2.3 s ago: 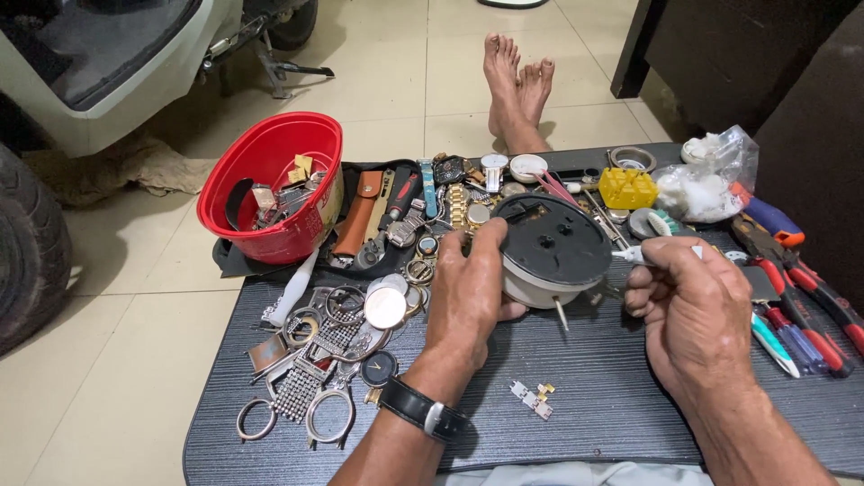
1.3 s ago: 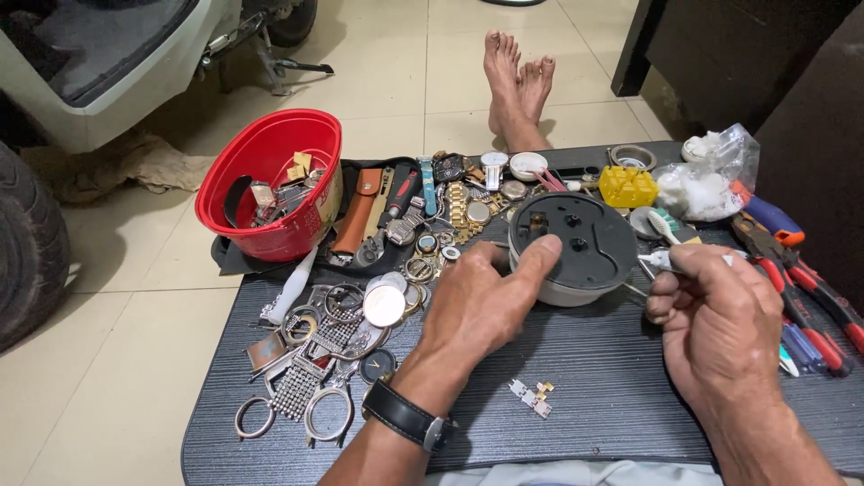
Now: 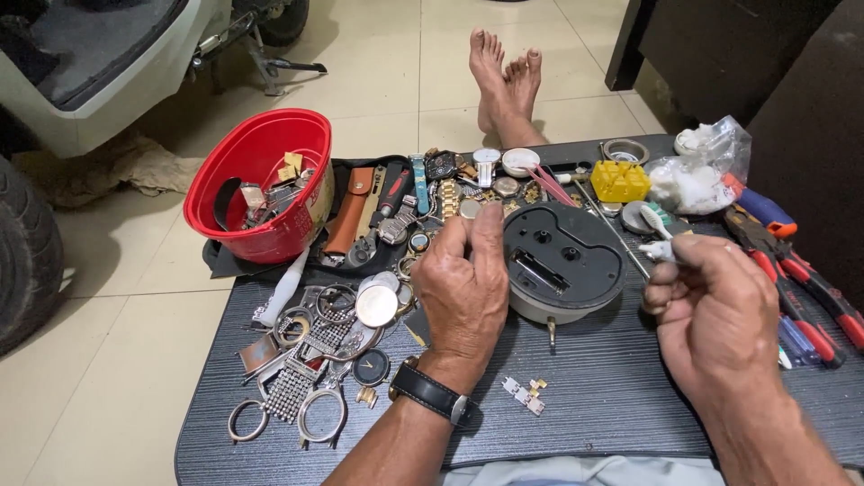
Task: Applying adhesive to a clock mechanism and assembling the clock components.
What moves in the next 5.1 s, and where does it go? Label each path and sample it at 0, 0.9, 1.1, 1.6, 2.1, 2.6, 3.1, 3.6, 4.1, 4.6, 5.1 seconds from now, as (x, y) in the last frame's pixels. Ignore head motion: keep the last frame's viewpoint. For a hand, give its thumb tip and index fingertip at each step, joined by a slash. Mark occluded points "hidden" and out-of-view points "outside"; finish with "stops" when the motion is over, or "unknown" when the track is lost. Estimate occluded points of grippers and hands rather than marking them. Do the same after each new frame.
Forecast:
small white glue tube: (666, 251) (670, 268) (667, 267) (671, 266) (671, 263) (663, 264) (663, 261) (653, 265) (654, 261) (647, 270) (653, 265)
left hand: (493, 213)/(483, 265) (571, 271)/(562, 214) (556, 267)/(563, 242) (575, 262)/(556, 244) (578, 258)/(548, 238) (548, 238)/(544, 239) (539, 233)/(541, 248) (539, 232)/(543, 244) (537, 233)/(540, 250) (538, 233)/(541, 254) (535, 242)/(545, 234)
right hand: (686, 245)/(675, 244) (688, 259)/(682, 260) (684, 260)/(680, 257) (689, 256)/(682, 255) (690, 254)/(682, 253) (677, 253)/(672, 252) (680, 249)/(674, 250) (664, 255)/(656, 258) (666, 251)/(659, 254) (661, 259)/(651, 260) (666, 254)/(659, 257)

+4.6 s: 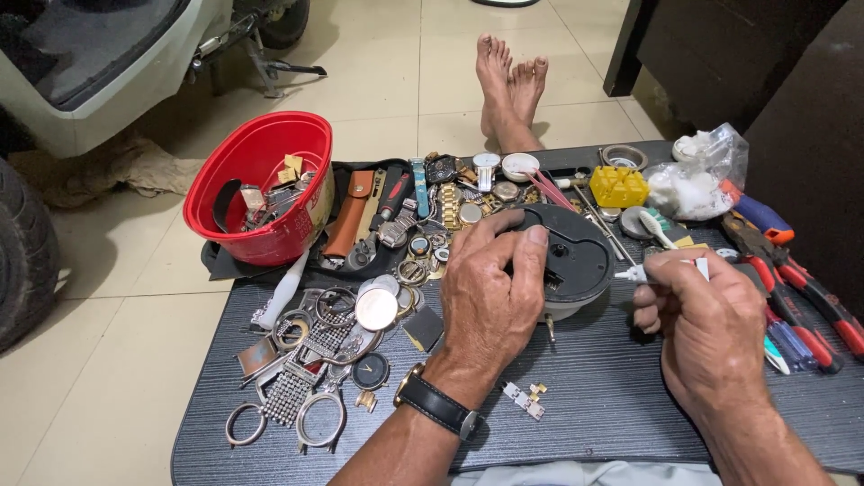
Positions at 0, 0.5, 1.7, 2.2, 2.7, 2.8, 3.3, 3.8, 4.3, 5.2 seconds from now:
small white glue tube: (648, 273) (654, 268) (659, 264) (658, 261) (669, 254) (668, 259) (686, 256) (675, 257) (657, 265) (658, 274)
left hand: (540, 236)/(542, 256) (536, 244)/(547, 236) (540, 245)/(550, 237) (550, 241)/(530, 228) (551, 238)/(515, 207) (551, 240)/(512, 196) (544, 249)/(490, 197) (539, 257)/(492, 199) stops
right hand: (661, 262)/(652, 263) (667, 258)/(660, 260) (674, 255)/(667, 254) (676, 252)/(659, 252) (687, 245)/(675, 246) (685, 250)/(677, 250) (678, 251)/(674, 246) (676, 251)/(672, 248) (665, 258)/(659, 261) (669, 267)/(665, 267)

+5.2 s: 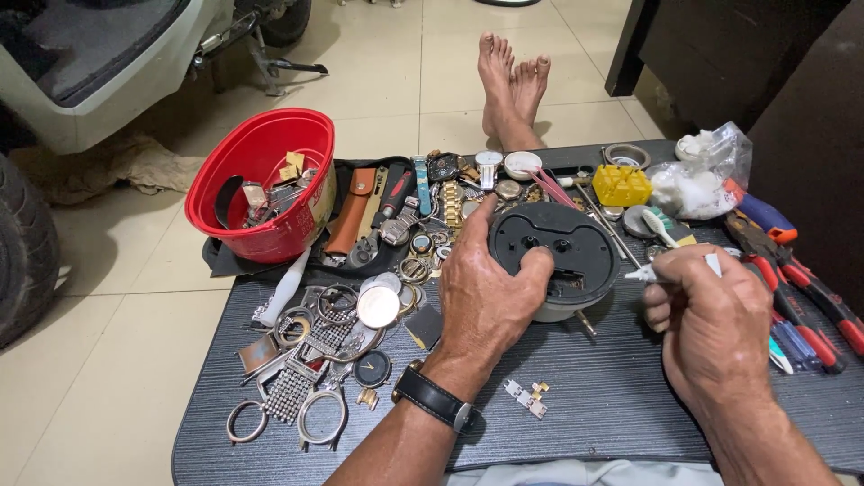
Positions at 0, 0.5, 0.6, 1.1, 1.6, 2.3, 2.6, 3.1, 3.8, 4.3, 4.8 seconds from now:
small white glue tube: (657, 271) (651, 273) (656, 270) (657, 262) (648, 277) (670, 255) (669, 257) (667, 258) (658, 280) (671, 243) (657, 237)
left hand: (537, 253)/(493, 199) (536, 253)/(492, 199) (536, 254)/(492, 199) (534, 253)/(491, 200) (542, 226)/(507, 204) (462, 209)/(464, 215) (432, 213)/(478, 231) (516, 274)/(481, 238) (561, 327)/(492, 231) (564, 330)/(495, 236) (577, 336)/(494, 231)
right hand: (669, 264)/(664, 265) (662, 264)/(653, 266) (668, 264)/(665, 263) (667, 254)/(662, 255) (660, 265)/(649, 268) (692, 246)/(682, 240) (696, 246)/(681, 244) (691, 249)/(676, 244) (675, 267)/(667, 271) (677, 246)/(672, 227) (680, 249)/(657, 222)

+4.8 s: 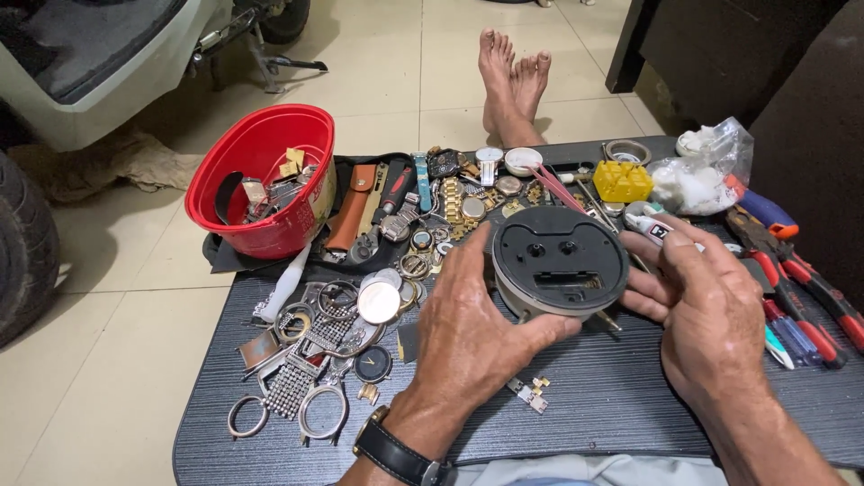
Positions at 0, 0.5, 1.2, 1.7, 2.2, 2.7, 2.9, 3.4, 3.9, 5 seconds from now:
small white glue tube: (656, 229) (638, 210) (650, 217) (669, 234) (668, 246) (667, 230) (656, 219) (649, 256) (649, 259) (649, 265)
left hand: (575, 329)/(492, 225) (592, 345)/(506, 223) (598, 354)/(500, 234) (556, 285)/(478, 228) (521, 202)/(497, 180) (507, 195)/(461, 173) (516, 201)/(461, 180) (521, 216)/(461, 188) (513, 203)/(468, 188) (512, 202)/(468, 191)
right hand: (678, 241)/(655, 215) (662, 211)/(634, 191) (674, 222)/(647, 207) (698, 242)/(666, 223) (680, 240)/(674, 240) (684, 223)/(676, 218) (673, 213)/(662, 209) (662, 244)/(658, 248) (658, 247)/(654, 251) (660, 253)/(660, 261)

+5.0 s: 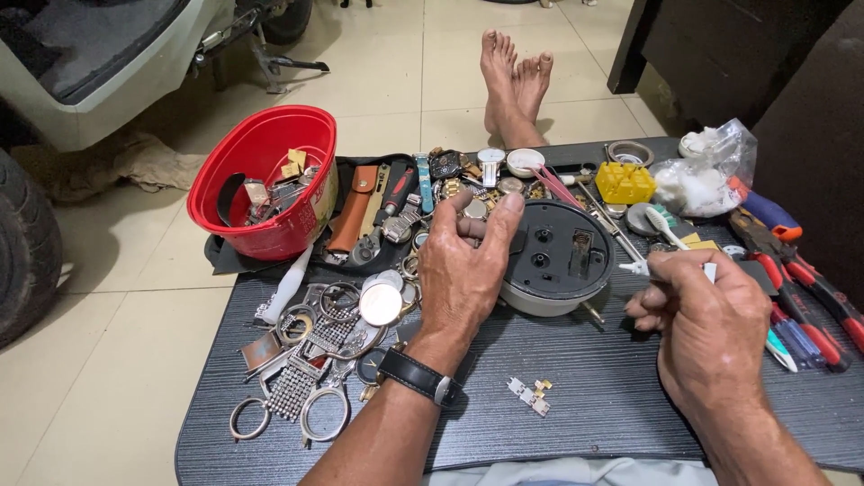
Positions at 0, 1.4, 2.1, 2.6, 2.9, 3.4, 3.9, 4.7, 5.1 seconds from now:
small white glue tube: (652, 269) (639, 280) (650, 262) (651, 255) (646, 251) (643, 244) (651, 257) (647, 273) (644, 277)
left hand: (514, 205)/(470, 193) (513, 204)/(470, 192) (512, 204)/(470, 193) (516, 207)/(471, 195) (520, 211)/(471, 195) (527, 219)/(473, 196) (525, 216)/(474, 196) (515, 207)/(473, 197) (512, 206)/(472, 198)
right hand: (663, 257)/(662, 264) (651, 271)/(647, 275) (659, 251)/(655, 252) (668, 245)/(664, 248) (657, 240)/(655, 245) (653, 234)/(650, 237) (663, 246)/(660, 250) (659, 262)/(659, 270) (656, 265)/(654, 275)

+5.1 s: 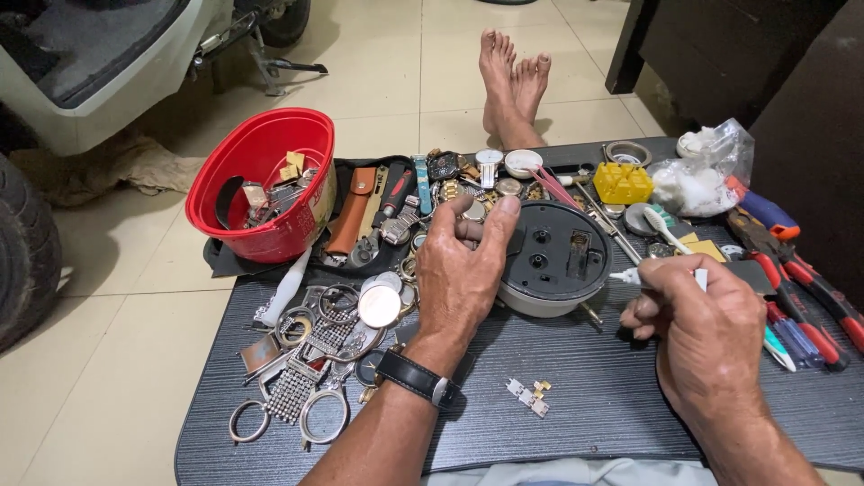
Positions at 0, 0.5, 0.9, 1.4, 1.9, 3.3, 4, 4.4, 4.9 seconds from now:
small white glue tube: (641, 277) (661, 242) (656, 227) (651, 262) (648, 266) (647, 275) (644, 272) (641, 278) (650, 274)
left hand: (509, 207)/(469, 199) (503, 204)/(487, 213) (507, 207)/(492, 223) (514, 220)/(480, 209) (517, 221)/(484, 213) (505, 207)/(490, 219) (491, 201)/(493, 233) (483, 199)/(490, 240) (482, 199)/(491, 242)
right hand: (653, 265)/(652, 275) (682, 237)/(675, 234) (684, 226)/(664, 221) (664, 250)/(662, 260) (661, 257)/(660, 266) (662, 264)/(661, 271) (657, 262)/(656, 270) (654, 266)/(652, 275) (667, 264)/(660, 270)

